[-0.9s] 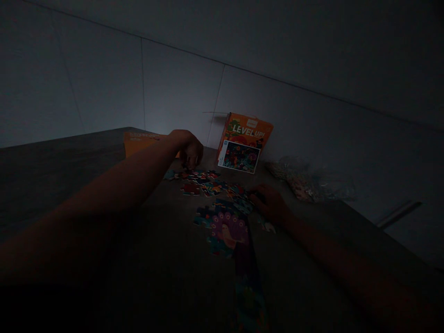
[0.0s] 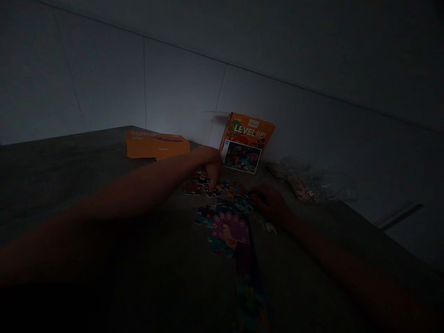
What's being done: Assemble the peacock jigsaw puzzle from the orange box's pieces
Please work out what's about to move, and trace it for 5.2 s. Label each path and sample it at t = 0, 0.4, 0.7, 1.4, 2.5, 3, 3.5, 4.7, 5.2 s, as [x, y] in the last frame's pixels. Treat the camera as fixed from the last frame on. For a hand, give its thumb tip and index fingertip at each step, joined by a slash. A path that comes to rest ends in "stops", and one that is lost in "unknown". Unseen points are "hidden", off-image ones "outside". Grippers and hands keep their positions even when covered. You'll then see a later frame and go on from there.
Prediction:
dark teal puzzle piece: hidden hidden hidden hidden hidden hidden hidden [247, 200] [264, 188]
left hand: [221, 190]/[219, 182] [206, 174]/[204, 167] [215, 180]/[221, 170] [229, 180]/[240, 178] unknown
right hand: [251, 195]/[249, 194] [251, 195]/[249, 194] [251, 195]/[249, 194] [251, 196]/[248, 194] [251, 196]/[248, 194] [251, 196]/[248, 195] [251, 196]/[248, 194] [254, 197]/[252, 192] [263, 189]/[261, 182]

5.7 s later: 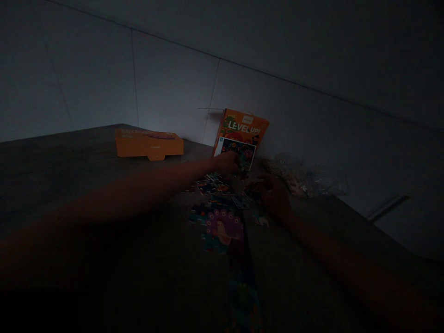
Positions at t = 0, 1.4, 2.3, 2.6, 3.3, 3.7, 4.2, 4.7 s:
dark teal puzzle piece: [255, 189] [281, 192] [301, 221] [301, 221] hidden hidden hidden hidden
left hand: [237, 173]/[239, 171] [244, 203]/[251, 194] [242, 201]/[257, 201] [246, 203]/[254, 196] unknown
right hand: [261, 186]/[257, 177] [273, 190]/[279, 195] [286, 216]/[279, 208] [275, 214]/[264, 199] [245, 198]/[238, 186] [243, 199]/[238, 194] [246, 196]/[245, 197] [252, 197]/[243, 188]

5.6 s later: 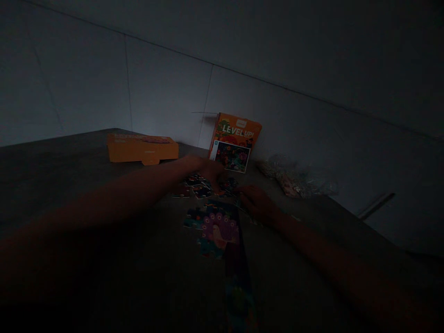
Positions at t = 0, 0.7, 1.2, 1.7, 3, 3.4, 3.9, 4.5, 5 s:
teal and purple puzzle piece: hidden hidden hidden hidden hidden hidden hidden [201, 166] [200, 182]
orange and blue puzzle piece: hidden hidden hidden hidden hidden hidden [187, 157] [199, 155] [197, 170]
left hand: [218, 194]/[225, 188] [218, 177]/[228, 171] [221, 172]/[220, 169] unknown
right hand: [240, 196]/[233, 193] [241, 196]/[235, 194] [241, 196]/[235, 195] [241, 196]/[235, 196] [241, 196]/[235, 196] [240, 196]/[235, 196] [241, 197]/[236, 197] [205, 159]/[206, 155] [206, 178]/[206, 174]

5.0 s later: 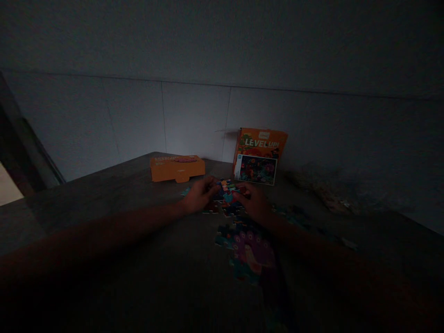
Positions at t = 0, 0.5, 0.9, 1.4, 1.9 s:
teal and purple puzzle piece: [228, 197] [235, 191] [232, 191] [247, 181] [245, 185]
orange and blue puzzle piece: [225, 186] [213, 175] [221, 191] [212, 177] hidden
left hand: [221, 187]/[218, 190] [209, 176]/[208, 178] [223, 195]/[227, 185] [211, 177]/[212, 173] [212, 198]/[212, 194]
right hand: [234, 193]/[234, 189] [241, 188]/[240, 186] [240, 189]/[240, 187] [253, 178]/[255, 181] [251, 181]/[254, 186]

